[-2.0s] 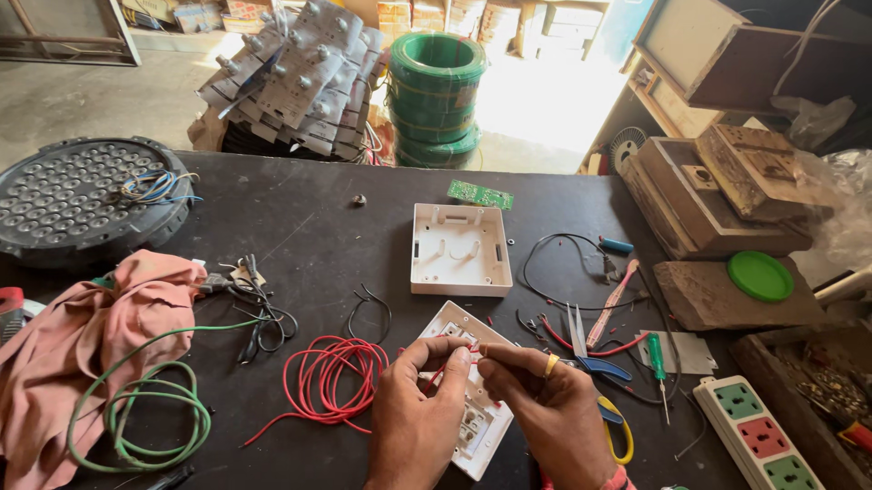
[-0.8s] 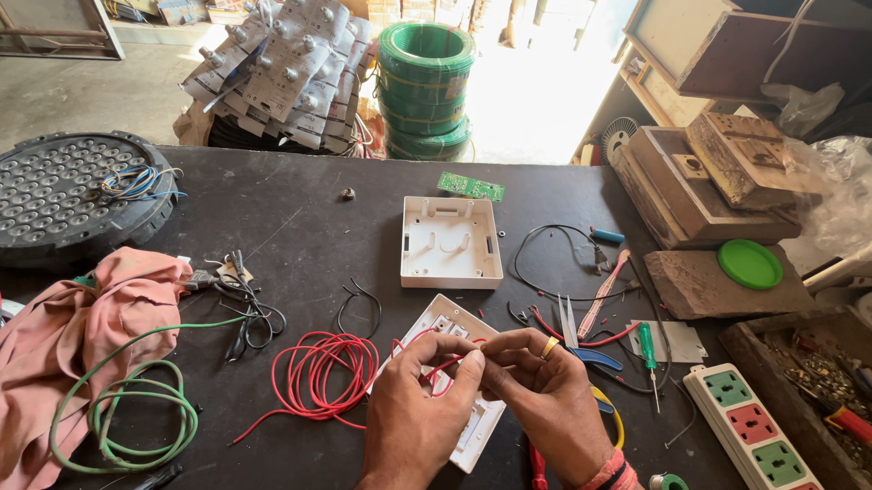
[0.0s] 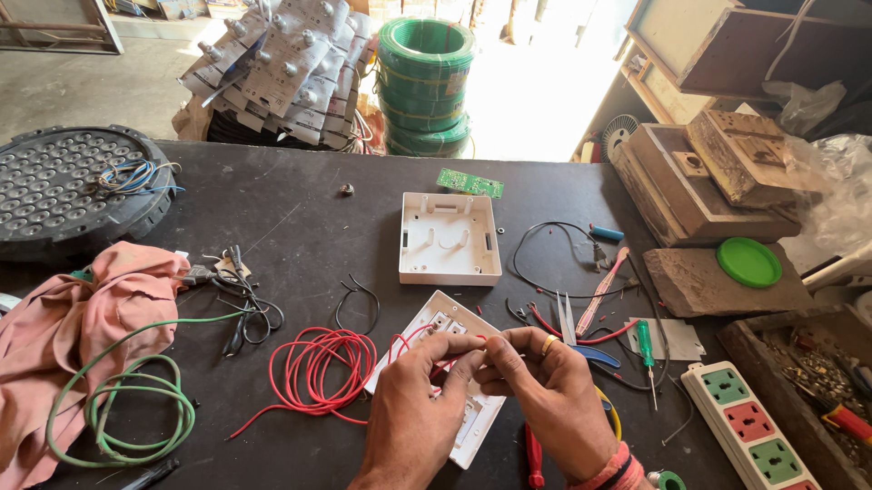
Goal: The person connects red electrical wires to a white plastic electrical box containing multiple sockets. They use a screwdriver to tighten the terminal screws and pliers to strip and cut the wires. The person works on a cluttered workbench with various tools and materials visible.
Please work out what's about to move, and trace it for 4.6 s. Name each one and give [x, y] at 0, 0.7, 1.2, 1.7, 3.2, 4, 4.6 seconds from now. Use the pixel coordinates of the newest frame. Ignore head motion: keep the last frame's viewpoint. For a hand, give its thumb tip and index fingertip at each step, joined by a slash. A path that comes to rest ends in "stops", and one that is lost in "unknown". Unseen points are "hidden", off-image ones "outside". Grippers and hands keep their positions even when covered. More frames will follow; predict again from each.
white socket faceplate: [448, 378] [448, 378] [448, 378] [448, 378] [448, 378] [444, 360] [449, 365]
short red wire: [444, 363] [463, 369] [463, 367] [468, 365] [466, 366] [443, 365] [447, 367]
left hand: [480, 353]/[475, 337] [460, 355]/[458, 339] [466, 360]/[468, 345] [465, 353]/[465, 338] [455, 368]/[467, 350] [447, 407]/[457, 385] [451, 396]/[459, 373]
right hand: [499, 346]/[485, 350] [506, 356]/[509, 339] [489, 366]/[489, 348] [500, 362]/[508, 340] [491, 362]/[485, 375] [499, 370]/[499, 361] [464, 401]/[460, 406]

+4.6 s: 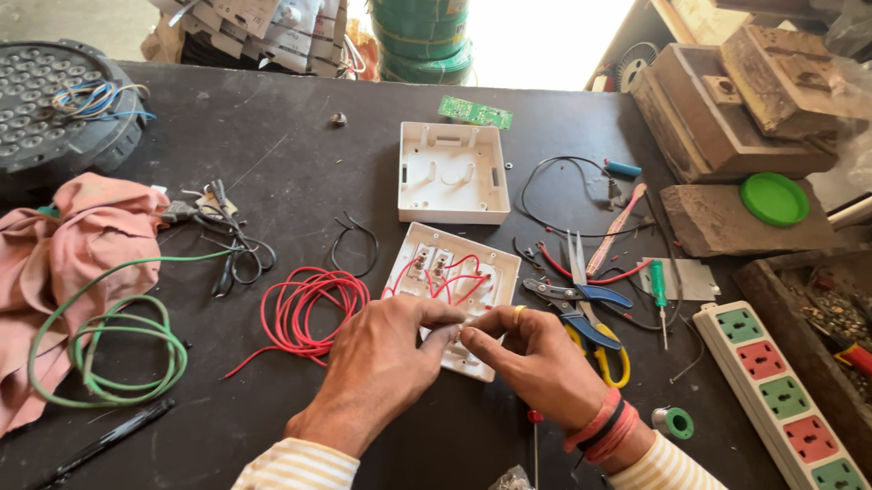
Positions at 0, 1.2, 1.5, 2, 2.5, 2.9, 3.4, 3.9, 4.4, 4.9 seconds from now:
short red wire: [447, 302] [442, 308] [443, 308] [446, 311] [443, 312] [443, 310] [444, 309] [444, 308] [445, 308] [447, 322]
left hand: [451, 331]/[459, 308] [454, 337]/[458, 328] [457, 341]/[456, 332] [459, 352]/[460, 349] [458, 346]/[458, 346] [456, 347]/[456, 344] [453, 351]/[456, 343] [452, 346]/[452, 338] [456, 344]/[454, 335] [460, 342]/[457, 329]
right hand: [463, 336]/[459, 342] [478, 345]/[475, 332] stops

